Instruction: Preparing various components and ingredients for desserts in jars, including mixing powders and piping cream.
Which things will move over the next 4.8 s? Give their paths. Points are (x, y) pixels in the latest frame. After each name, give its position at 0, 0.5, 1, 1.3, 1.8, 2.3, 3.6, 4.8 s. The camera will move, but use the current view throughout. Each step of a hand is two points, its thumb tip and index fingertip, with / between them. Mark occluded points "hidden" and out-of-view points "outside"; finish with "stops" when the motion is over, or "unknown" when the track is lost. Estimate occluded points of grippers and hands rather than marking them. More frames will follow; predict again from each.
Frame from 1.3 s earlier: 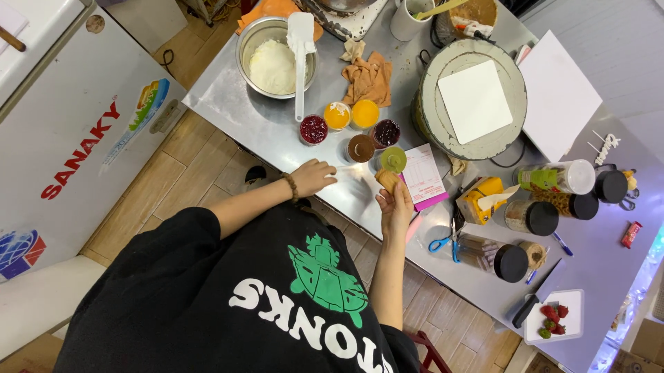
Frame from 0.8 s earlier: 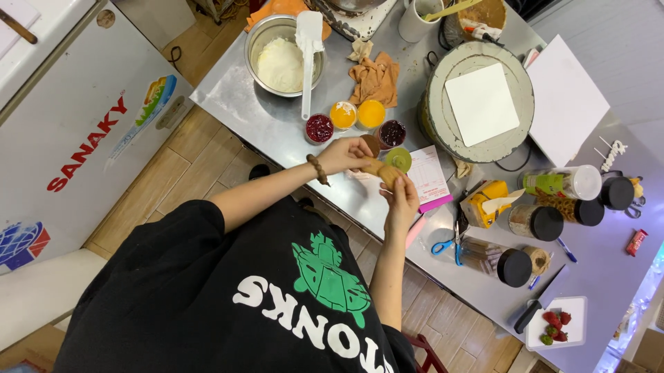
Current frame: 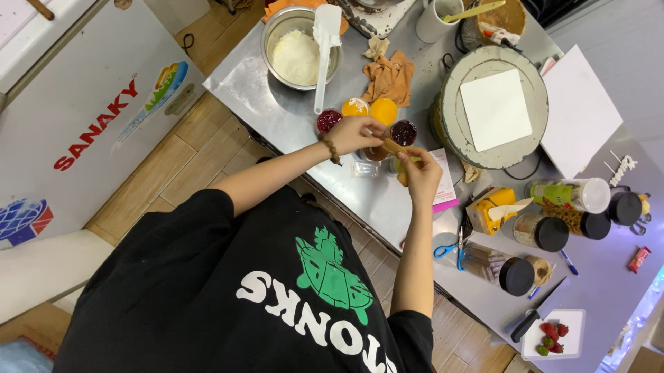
brown rectangular biscuit: (392, 146) (384, 145) stops
brown rectangular biscuit: (403, 176) hidden hidden hidden (434, 167) (422, 160) (410, 155) (408, 172)
left hand: (378, 144)/(382, 132) (337, 166)/(337, 164) (335, 171)/(335, 170) (334, 172)/(335, 171) (336, 173)/(336, 171) (334, 175)/(335, 172) (334, 177)/(334, 175) (320, 179)/(322, 177)
right hand: (401, 155)/(406, 151) (393, 150)/(397, 147) (388, 152)/(391, 150) (384, 151)/(388, 150) (444, 161)/(447, 150) (427, 164)/(434, 160) (419, 161)/(422, 159) (384, 172)/(431, 178)

